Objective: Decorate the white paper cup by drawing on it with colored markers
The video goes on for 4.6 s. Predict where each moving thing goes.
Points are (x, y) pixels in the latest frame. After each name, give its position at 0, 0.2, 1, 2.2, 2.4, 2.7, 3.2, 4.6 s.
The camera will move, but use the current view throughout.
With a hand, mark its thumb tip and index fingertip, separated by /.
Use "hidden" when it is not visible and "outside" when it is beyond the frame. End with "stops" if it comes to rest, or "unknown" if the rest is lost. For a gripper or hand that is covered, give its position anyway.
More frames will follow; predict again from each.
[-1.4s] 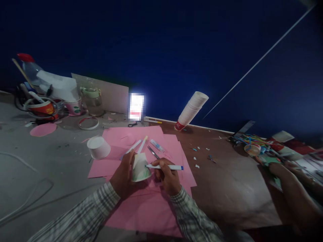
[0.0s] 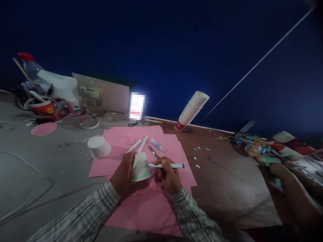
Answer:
right hand: (162, 158)/(154, 167) (162, 158)/(154, 167) (160, 163)/(150, 170) (158, 164)/(150, 173) (157, 165)/(149, 173) (158, 164)/(150, 173) (160, 162)/(152, 170) (160, 160)/(154, 170)

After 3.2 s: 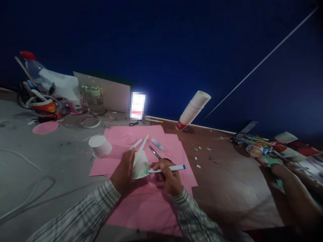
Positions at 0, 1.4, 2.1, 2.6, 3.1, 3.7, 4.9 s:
white marker with blue end: (167, 169) (167, 167) (164, 171) (156, 173) (167, 165) stops
left hand: (148, 175)/(136, 149) (148, 178)/(135, 149) (145, 176)/(130, 147) (148, 177)/(136, 147) (149, 171)/(140, 146) (149, 173)/(143, 153) (149, 173)/(143, 153)
right hand: (161, 162)/(153, 170) (161, 159)/(154, 169) (153, 169)/(151, 158) (151, 168)/(146, 165) (162, 164)/(156, 154) (156, 163)/(150, 167) (158, 161)/(152, 166)

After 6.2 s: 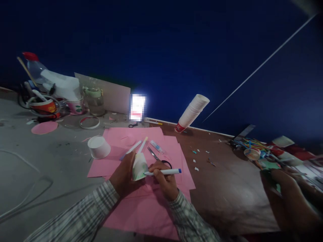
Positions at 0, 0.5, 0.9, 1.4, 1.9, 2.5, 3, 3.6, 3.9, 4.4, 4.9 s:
white marker with blue end: (163, 172) (162, 172) (162, 172) (163, 171) (165, 169) (164, 168) (168, 163) (166, 164) (165, 167) (165, 167) (167, 166)
left hand: (149, 174)/(141, 146) (150, 174)/(141, 145) (151, 173)/(144, 148) (150, 174)/(144, 154) (151, 176)/(143, 146) (148, 175)/(142, 149) (149, 175)/(142, 145) (148, 175)/(141, 147) (149, 175)/(142, 151) (148, 175)/(143, 154) (148, 173)/(144, 157)
right hand: (155, 168)/(148, 175) (153, 168)/(147, 176) (153, 167)/(148, 175) (152, 167)/(148, 175) (157, 163)/(151, 171) (154, 163)/(150, 171) (162, 157)/(158, 164) (161, 159)/(155, 166) (157, 162)/(153, 169) (157, 163)/(152, 171) (161, 161)/(155, 163)

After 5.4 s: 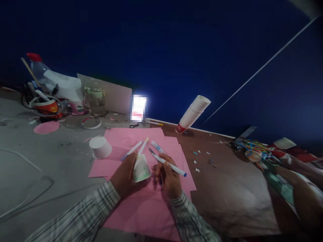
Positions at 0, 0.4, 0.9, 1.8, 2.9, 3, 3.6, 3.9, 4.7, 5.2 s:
white marker with blue end: (170, 165) (167, 170) (160, 171) (170, 168) (164, 171) (164, 171) (164, 171) (164, 170) (163, 169) (167, 167)
right hand: (166, 160)/(157, 156) (158, 163)/(158, 155) (148, 173)/(151, 156) (166, 162)/(157, 164) (153, 167)/(151, 176) (153, 167)/(152, 175) (152, 167)/(152, 175) (152, 166)/(152, 176) (151, 166)/(152, 175) (157, 161)/(155, 170)

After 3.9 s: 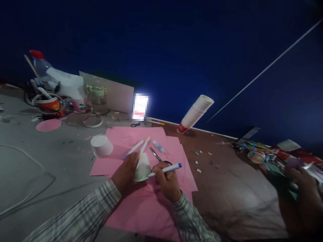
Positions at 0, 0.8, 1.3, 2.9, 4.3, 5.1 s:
white marker with blue end: (165, 170) (164, 169) (168, 167) (171, 176) (163, 176) (166, 173)
left hand: (146, 176)/(144, 151) (147, 174)/(145, 152) (150, 176)/(142, 148) (149, 182)/(140, 146) (147, 175)/(142, 147) (147, 176)/(141, 149)
right hand: (154, 165)/(153, 175) (152, 165)/(153, 174) (158, 161)/(156, 170) (160, 168)/(153, 165) (154, 172)/(146, 172) (158, 168)/(150, 169)

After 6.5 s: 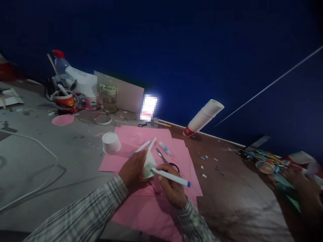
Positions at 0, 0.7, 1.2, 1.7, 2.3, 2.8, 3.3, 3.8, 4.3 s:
white marker with blue end: (171, 177) (167, 171) (171, 172) (167, 167) (166, 164) (175, 165) (165, 169) (165, 165) (176, 165)
right hand: (160, 173)/(156, 169) (156, 171)/(152, 176) (160, 173)/(157, 173) (157, 169)/(155, 174) (156, 167)/(155, 172) (163, 167)/(160, 168) (154, 170)/(151, 172) (154, 169)/(153, 172) (162, 165)/(159, 167)

